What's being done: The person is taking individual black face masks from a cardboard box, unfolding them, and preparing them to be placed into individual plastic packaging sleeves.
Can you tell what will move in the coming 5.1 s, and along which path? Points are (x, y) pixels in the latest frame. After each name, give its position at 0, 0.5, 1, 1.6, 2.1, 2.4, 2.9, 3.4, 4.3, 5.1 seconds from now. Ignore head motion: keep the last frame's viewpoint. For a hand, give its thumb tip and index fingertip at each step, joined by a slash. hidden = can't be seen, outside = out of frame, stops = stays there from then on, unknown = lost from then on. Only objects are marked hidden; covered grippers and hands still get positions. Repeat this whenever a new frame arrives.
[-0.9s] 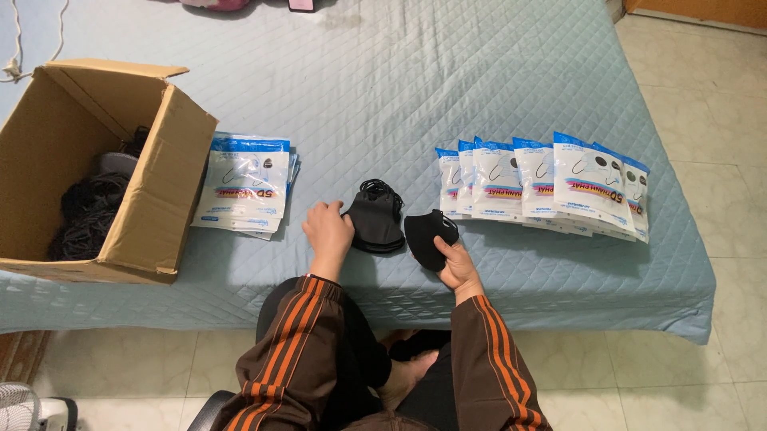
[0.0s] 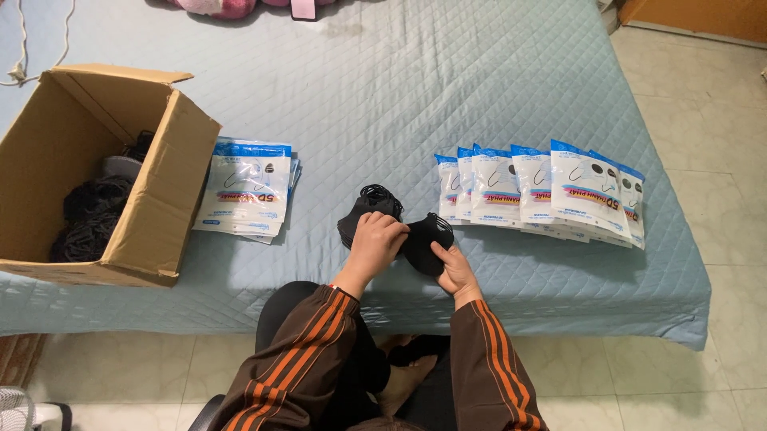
stack of black face masks: (369, 215) (369, 215) (369, 215) (369, 215) (369, 215) (369, 215) (369, 215) (352, 229) (351, 226) (340, 224)
small bunch of black face masks: (428, 243) (427, 248) (429, 241) (426, 241) (427, 243) (434, 241) (405, 230) hidden hidden hidden
black face mask: (419, 237) (399, 212) (375, 222) hidden hidden hidden hidden hidden hidden hidden
black face mask: hidden hidden hidden hidden (416, 236) (385, 214) (370, 220) hidden hidden hidden
left hand: (406, 233)/(405, 232) (371, 207)/(373, 200) (345, 223)/(347, 218) (390, 219)/(389, 214) (388, 230)/(391, 221) (357, 211)/(358, 204) (346, 217)/(345, 213) (379, 229)/(357, 224) (388, 221)/(372, 194) (397, 241)/(382, 182)
right hand: (434, 243)/(428, 231) (436, 240)/(430, 228) (443, 237)/(436, 228) (437, 240)/(434, 229) (440, 235)/(432, 229) (447, 235)/(440, 228) (415, 220)/(414, 216) (388, 239)/(411, 219) (402, 234)/(411, 223) (393, 243)/(406, 218)

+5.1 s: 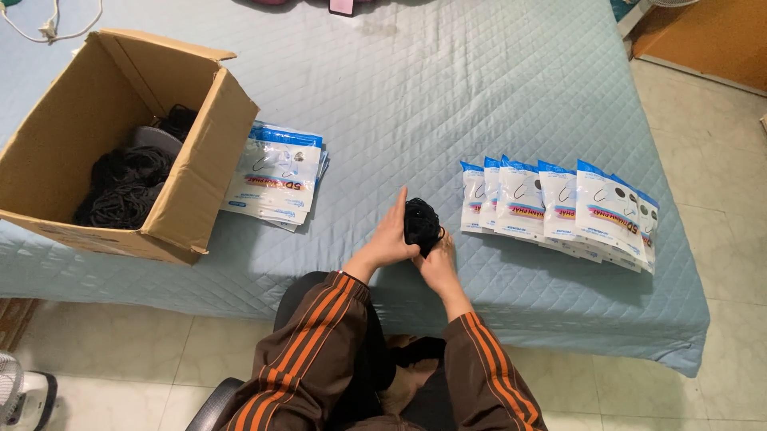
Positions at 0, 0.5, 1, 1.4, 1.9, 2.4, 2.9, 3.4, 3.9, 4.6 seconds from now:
stack of black face masks: (421, 225) (423, 224) (408, 233) (373, 261) (361, 235) (353, 217) (383, 228) (422, 242) (466, 254) (504, 249)
white and blue plastic sleeve: (276, 172) (276, 172) (276, 172) (276, 172) (276, 172) (292, 164) (355, 156) (446, 203) (459, 210) (471, 209)
left hand: (414, 246)/(406, 186) (417, 231)/(404, 176) (439, 245)/(456, 238) (433, 255)/(431, 227) (404, 236)/(398, 230) (393, 227)/(384, 230) (423, 235)/(413, 243) (430, 236)/(425, 215) (427, 241)/(422, 212) (426, 236)/(430, 214)
right hand: (408, 247)/(423, 224) (421, 244)/(435, 230) (444, 240)/(433, 233) (426, 238)/(424, 235) (293, 202)/(291, 185) (284, 199)/(291, 193) (360, 174)/(365, 176) (446, 226)/(446, 227) stops

